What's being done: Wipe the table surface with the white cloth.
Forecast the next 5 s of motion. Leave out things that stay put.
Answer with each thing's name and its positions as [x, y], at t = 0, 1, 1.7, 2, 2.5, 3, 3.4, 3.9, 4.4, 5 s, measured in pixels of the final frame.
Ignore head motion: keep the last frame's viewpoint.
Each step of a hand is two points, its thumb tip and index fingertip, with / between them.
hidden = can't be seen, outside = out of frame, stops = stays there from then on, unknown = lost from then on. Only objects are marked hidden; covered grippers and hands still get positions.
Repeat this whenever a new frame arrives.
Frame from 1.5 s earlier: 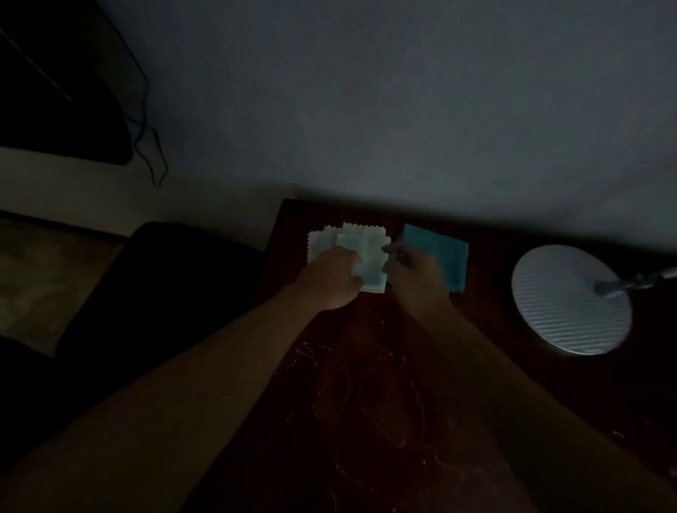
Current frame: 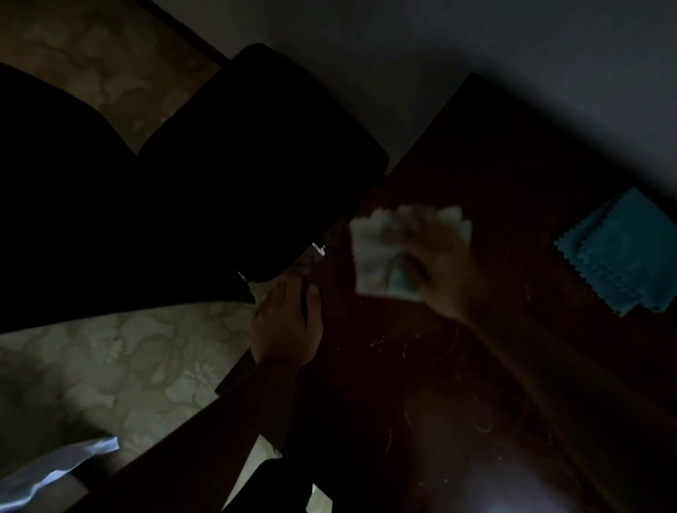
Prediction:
white cloth with zigzag edges: [409, 252] [455, 227] [347, 360] [405, 267] [310, 332] [321, 367] [336, 350] [326, 409] [311, 413] [384, 326]
left hand: [309, 286]/[302, 291] [312, 286]/[304, 287] [277, 323]/[279, 320] [271, 322]/[282, 321] [269, 323]/[274, 308] [289, 328]/[277, 299] [289, 331]/[280, 302] [292, 331]/[279, 302] [289, 328]/[276, 299] [294, 332]/[281, 301]
right hand: [399, 253]/[389, 230] [444, 234]/[445, 204] [331, 367]/[335, 323] [385, 272]/[408, 232] [290, 341]/[295, 298] [301, 376]/[307, 331] [316, 354]/[329, 312] [304, 412]/[315, 366] [285, 422]/[288, 378] [366, 330]/[373, 288]

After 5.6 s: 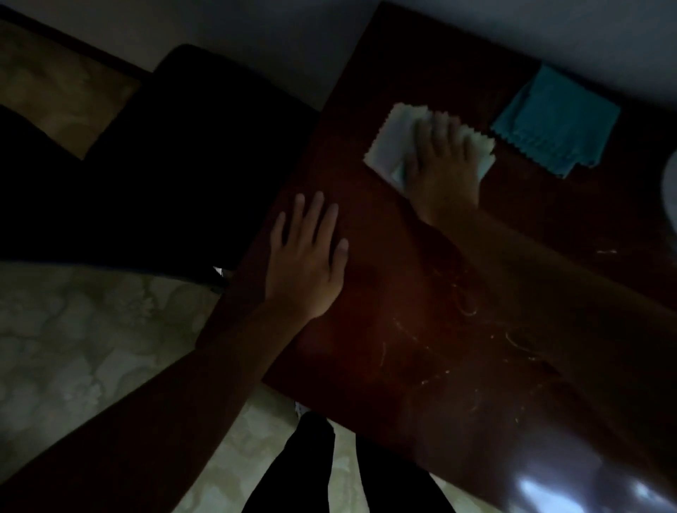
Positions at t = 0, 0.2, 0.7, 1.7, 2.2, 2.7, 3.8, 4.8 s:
white cloth with zigzag edges: [428, 154] [397, 267] [400, 188] [372, 226] [363, 136] [468, 144] [435, 266] [427, 281]
left hand: [340, 240]/[327, 205] [339, 236]/[323, 201] [336, 229]/[316, 197] [338, 231]/[310, 199] [333, 231]/[317, 196] [373, 243]/[385, 208] [378, 247]/[384, 214] [368, 283]/[370, 252]
right hand: [413, 151]/[427, 120] [380, 281]/[372, 242] [383, 192]/[379, 164] [368, 235]/[346, 215] [357, 141]/[342, 111] [459, 142]/[456, 112] [423, 277]/[409, 237] [403, 284]/[411, 242]

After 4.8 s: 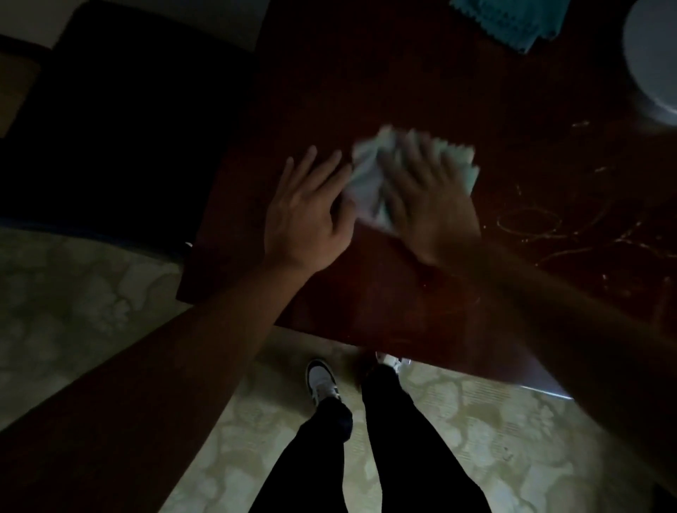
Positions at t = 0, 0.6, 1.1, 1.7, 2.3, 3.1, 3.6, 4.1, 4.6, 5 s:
white cloth with zigzag edges: [410, 181] [418, 190] [403, 255] [403, 229] [383, 113] [393, 130] [424, 112] [534, 163] [531, 170] [497, 203]
left hand: [350, 193]/[346, 163] [358, 205]/[353, 176] [358, 207]/[356, 175] [358, 212]/[363, 173] [309, 198]/[293, 166] [334, 164]/[316, 131] [331, 163]/[316, 131] [465, 149]/[452, 118] [461, 154]/[449, 117] [463, 149]/[446, 116]
right hand: [387, 188]/[387, 146] [393, 198]/[403, 153] [373, 266]/[377, 220] [385, 246]/[373, 208] [367, 116]/[366, 77] [379, 134]/[364, 101] [411, 113]/[405, 79] [521, 164]/[518, 129] [520, 178]/[505, 140] [481, 215]/[462, 180]

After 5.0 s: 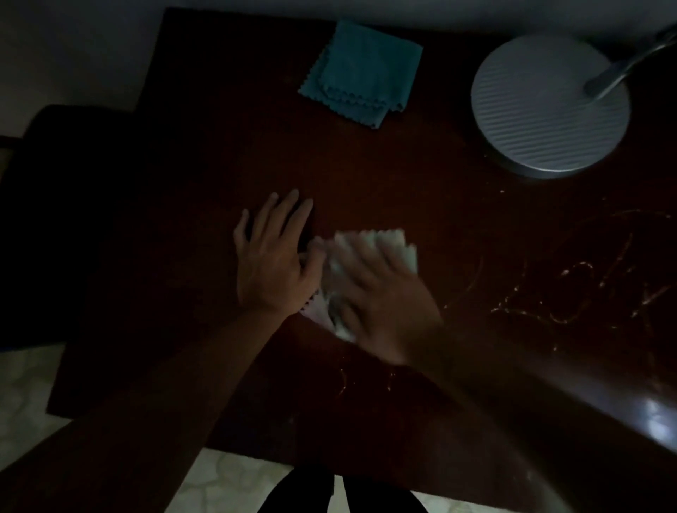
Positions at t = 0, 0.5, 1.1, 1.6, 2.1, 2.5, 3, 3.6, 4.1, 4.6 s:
white cloth with zigzag edges: [360, 283] [374, 258] [349, 189] [378, 202] [399, 247] [393, 300] [346, 340] [250, 258] [229, 241] [264, 349]
left hand: [316, 235]/[303, 201] [311, 232]/[304, 200] [308, 237]/[291, 200] [289, 302]/[283, 263] [296, 307]/[289, 267] [288, 370]/[290, 322] [282, 368]/[282, 323] [157, 351]/[145, 318] [151, 350]/[140, 316] [178, 364]/[176, 326]
right hand: [338, 301]/[325, 263] [358, 265]/[346, 226] [326, 194]/[326, 159] [358, 206]/[362, 167] [372, 250]/[389, 211] [365, 304]/[380, 260] [312, 346]/[329, 297] [222, 263]/[229, 223] [202, 248]/[213, 210] [237, 356]/[247, 304]

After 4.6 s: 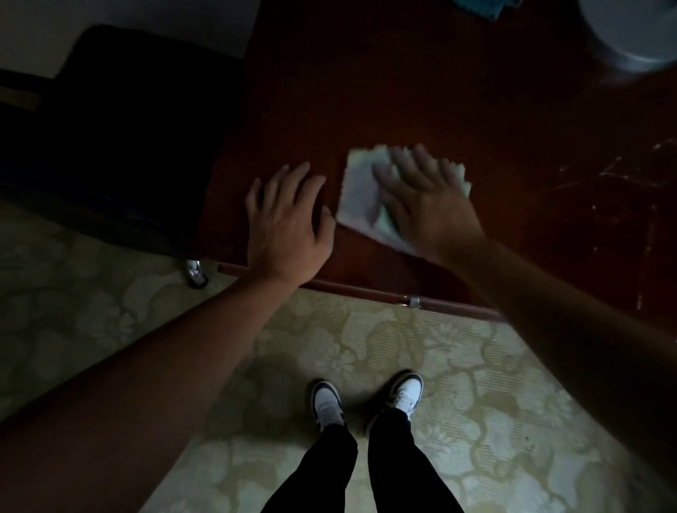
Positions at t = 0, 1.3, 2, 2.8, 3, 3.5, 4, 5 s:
white cloth with zigzag edges: [402, 199] [484, 270] [495, 104] [569, 143] [565, 125] [577, 107] [582, 133] [470, 84]
left hand: [323, 208]/[316, 177] [458, 185]/[451, 159] [489, 116]/[471, 89] [521, 110]/[501, 88] [522, 110]/[500, 87] [519, 117]/[500, 89] [522, 122]/[513, 88] [419, 134]/[394, 103]
right hand: [384, 198]/[380, 163] [468, 277]/[453, 239] [485, 105]/[471, 75] [549, 145]/[531, 116] [553, 128]/[532, 100] [562, 106]/[549, 78] [568, 126]/[562, 97] [453, 75]/[455, 49]

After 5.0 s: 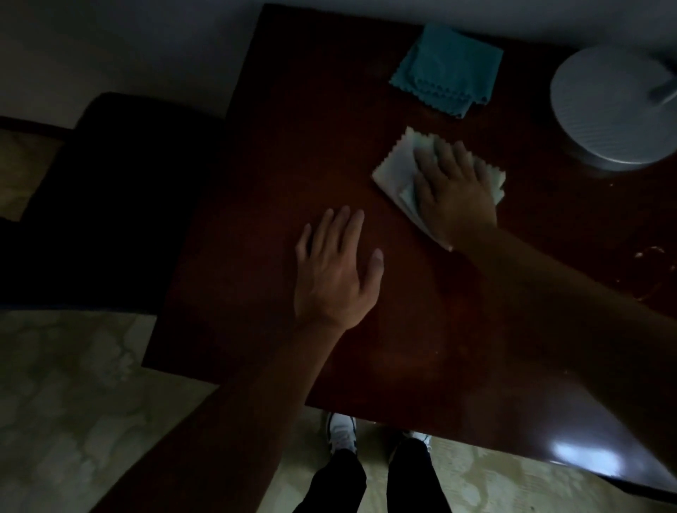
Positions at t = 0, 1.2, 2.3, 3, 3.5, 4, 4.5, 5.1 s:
white cloth with zigzag edges: [437, 185] [431, 382] [528, 309] [633, 217] [672, 238] [640, 269] [617, 238] [630, 296]
left hand: [376, 249]/[355, 210] [412, 304]/[414, 260] [524, 283]/[529, 249] [590, 267]/[573, 228] [588, 267]/[568, 229] [596, 265]/[568, 224] [596, 262]/[569, 220] [569, 285]/[561, 246]
right hand: [418, 179]/[422, 149] [413, 389]/[404, 340] [509, 313]/[493, 282] [625, 207]/[615, 181] [660, 231]/[658, 201] [627, 270]/[615, 236] [600, 235]/[591, 204] [616, 296]/[598, 257]

